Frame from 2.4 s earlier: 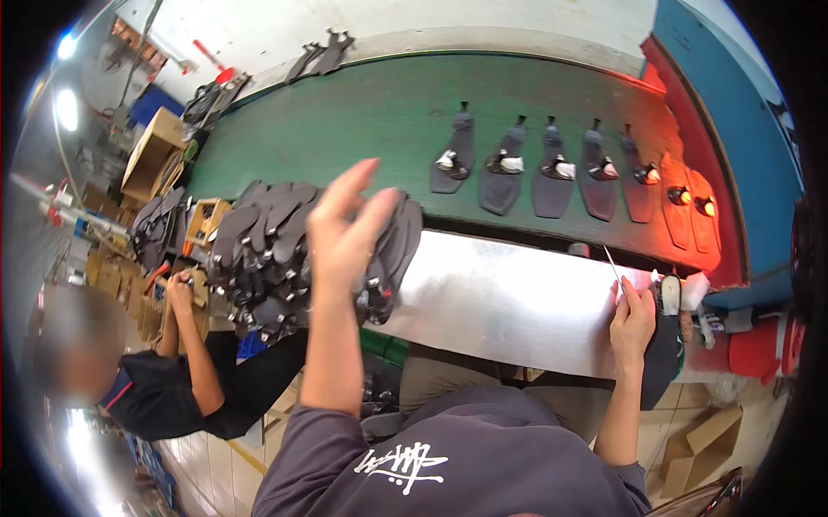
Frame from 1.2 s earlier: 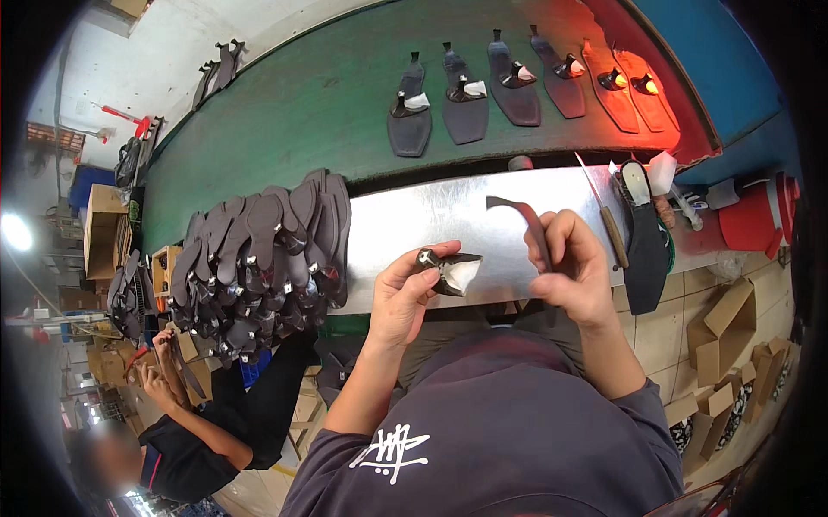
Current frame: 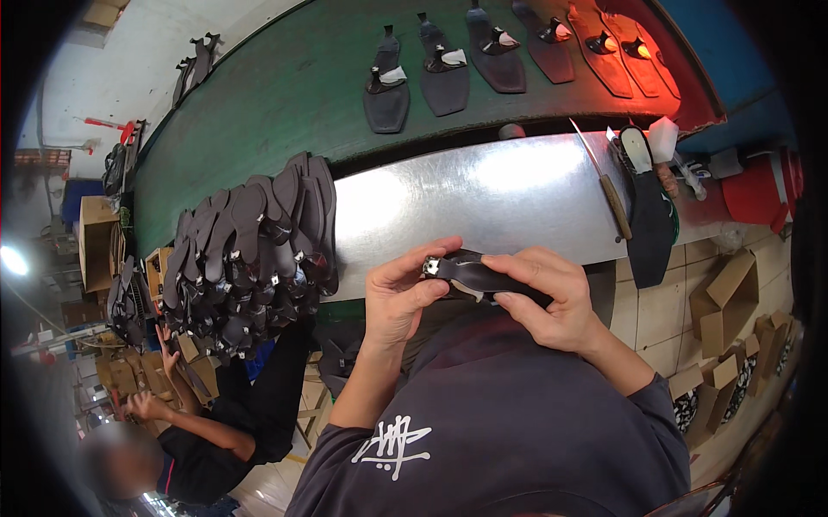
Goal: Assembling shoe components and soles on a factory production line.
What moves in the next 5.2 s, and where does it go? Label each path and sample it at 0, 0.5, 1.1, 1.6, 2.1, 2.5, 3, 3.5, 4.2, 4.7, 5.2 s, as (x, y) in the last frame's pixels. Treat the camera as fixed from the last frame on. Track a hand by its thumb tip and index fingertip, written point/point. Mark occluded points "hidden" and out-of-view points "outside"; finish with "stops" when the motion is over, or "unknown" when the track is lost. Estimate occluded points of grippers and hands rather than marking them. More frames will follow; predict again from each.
wooden-handled metal awl: (604, 180) (604, 180) (604, 180) (604, 180) (604, 180) (604, 180) (604, 180) (604, 180) (604, 180) (596, 182) (487, 282)
black square-toed shoe sole: (507, 283) (504, 293) (510, 281) (513, 285) (515, 284) (514, 281) (508, 285) (508, 281) (506, 297) (454, 201) (470, 194)
glossy black shoe heel: (444, 270) (454, 277) (473, 262) (473, 259) (474, 259) (474, 254) (465, 268) (461, 279) (464, 289) (411, 267) (439, 259)
left hand: (443, 289)/(441, 250) (442, 297)/(445, 262) (452, 282)/(465, 245) (450, 275)/(465, 241) (459, 273)/(469, 242) (459, 264)/(468, 236) (445, 257)/(463, 234) (460, 268)/(468, 259) (465, 286)/(465, 276) (397, 253)/(413, 238) (431, 229)/(444, 226)
right hand: (505, 297)/(492, 260) (502, 300)/(487, 265) (500, 283)/(491, 249) (495, 291)/(492, 280) (493, 302)/(492, 282) (491, 293)/(494, 280) (502, 280)/(496, 250) (493, 286)/(496, 256) (485, 298)/(482, 287) (590, 187)/(594, 165) (488, 288)/(477, 238)

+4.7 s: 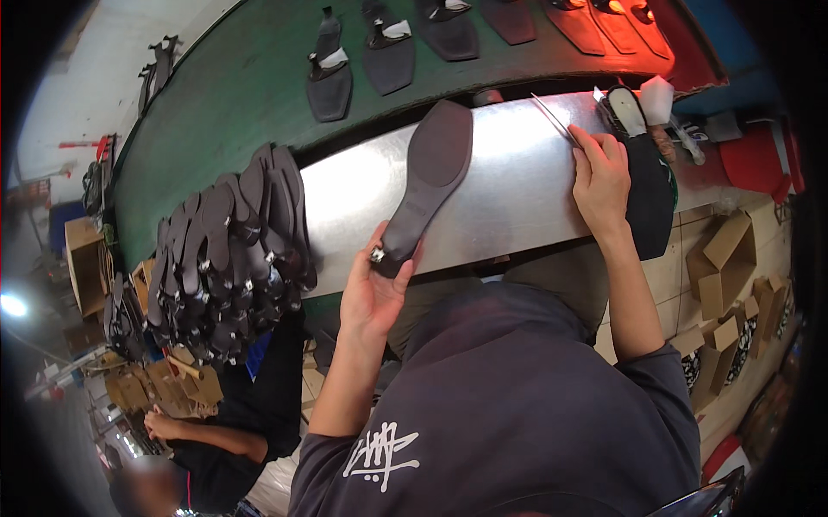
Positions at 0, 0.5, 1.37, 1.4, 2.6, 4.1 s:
wooden-handled metal awl: (580, 147) (467, 267) (470, 264) (470, 264) (472, 265) (441, 308)
black square-toed shoe sole: (428, 178) (444, 170) (451, 165) (452, 166) (481, 182) (410, 153)
glossy black shoe heel: (384, 258) (412, 247) (415, 247) (415, 247) (411, 253) (425, 231)
left hand: (369, 244)/(386, 225) (403, 214)/(417, 209) (411, 212)/(423, 216) (411, 212)/(423, 217) (348, 216)/(413, 226) (358, 187)/(424, 198)
right hand: (573, 153)/(577, 129) (469, 274)/(452, 220) (471, 265)/(452, 220) (470, 266)/(452, 221) (475, 269)/(459, 251) (449, 314)/(452, 312)

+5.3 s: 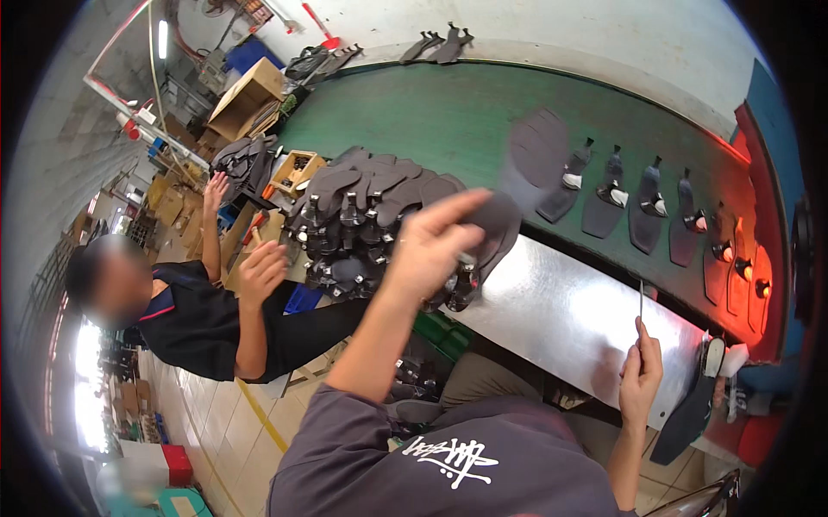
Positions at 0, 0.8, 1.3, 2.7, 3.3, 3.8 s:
wooden-handled metal awl: (640, 331) (648, 339) (681, 339) (685, 357) stops
black square-toed shoe sole: (520, 181) (340, 185) hidden hidden hidden hidden
black square-toed shoe sole: (567, 185) (567, 185) (567, 185) (626, 368) (576, 382) (575, 385)
glossy black shoe heel: (569, 178) (569, 178) (569, 178) (587, 335) (585, 343) (589, 344)
left hand: (477, 236)/(485, 198) (296, 194)/(295, 200) (560, 162)/(545, 131) (578, 343)/(591, 323) (575, 348)/(590, 325) (580, 354)/(593, 333)
right hand: (636, 351)/(639, 323) (644, 350)/(647, 330) (678, 348)/(684, 327) (642, 364)/(663, 357) (606, 389)/(622, 359) (605, 391)/(619, 363)

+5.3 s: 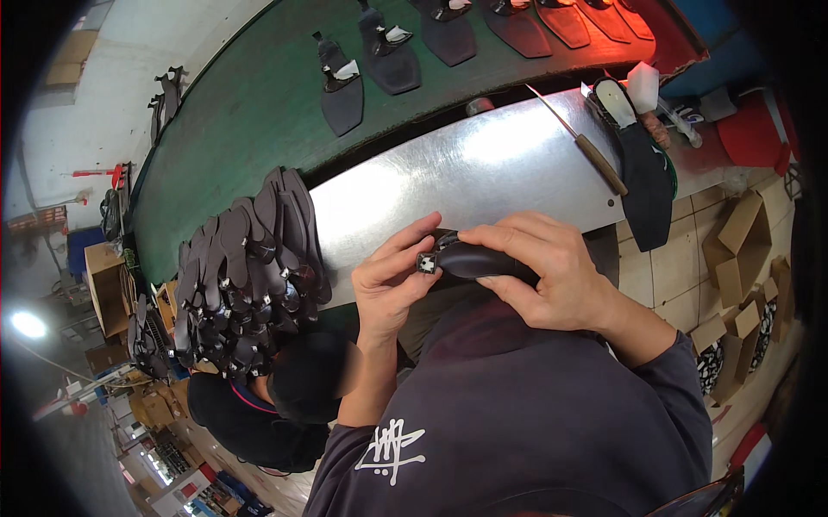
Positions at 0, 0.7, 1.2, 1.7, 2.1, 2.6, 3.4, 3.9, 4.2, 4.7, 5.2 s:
black square-toed shoe sole: (497, 264) (493, 268) (492, 272) (492, 271) (498, 263) (500, 268) (491, 268) (497, 265) (497, 271) (497, 266) (451, 179)
glossy black shoe heel: (437, 256) (439, 261) (444, 263) (443, 263) (447, 248) (449, 250) (437, 255) (441, 275) (440, 280) (437, 272) (404, 249)
left hand: (438, 275)/(429, 238) (433, 279)/(433, 242) (427, 278)/(437, 246) (431, 277)/(437, 242) (434, 263)/(443, 223) (447, 266)/(452, 231) (429, 248)/(445, 219) (439, 262)/(454, 244) (447, 262)/(455, 253) (459, 259)/(455, 259) (390, 238)/(406, 216)
right hand: (492, 276)/(477, 238) (485, 277)/(476, 243) (487, 278)/(479, 249) (483, 275)/(472, 239) (482, 259)/(475, 248) (484, 284)/(474, 268) (477, 286)/(474, 270) (479, 271)/(488, 259) (476, 275)/(477, 252) (476, 266)/(477, 259) (570, 146)/(571, 122)

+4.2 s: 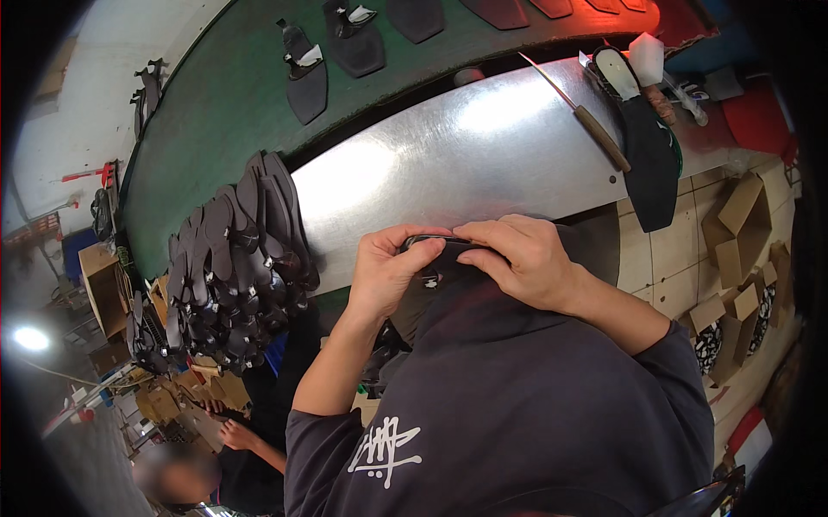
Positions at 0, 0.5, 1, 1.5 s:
wooden-handled metal awl: (578, 111) (578, 111) (574, 114) (473, 247)
black square-toed shoe sole: (493, 248) (495, 242) (439, 154) (461, 140)
glossy black shoe heel: (431, 262) (428, 254) (392, 229) (417, 235)
left hand: (438, 243)/(446, 233) (450, 239)/(447, 240) (377, 218)/(394, 195) (402, 194)/(428, 190)
right hand: (469, 257)/(469, 233) (469, 248)/(470, 240) (569, 117)/(570, 92) (478, 252)/(458, 189)

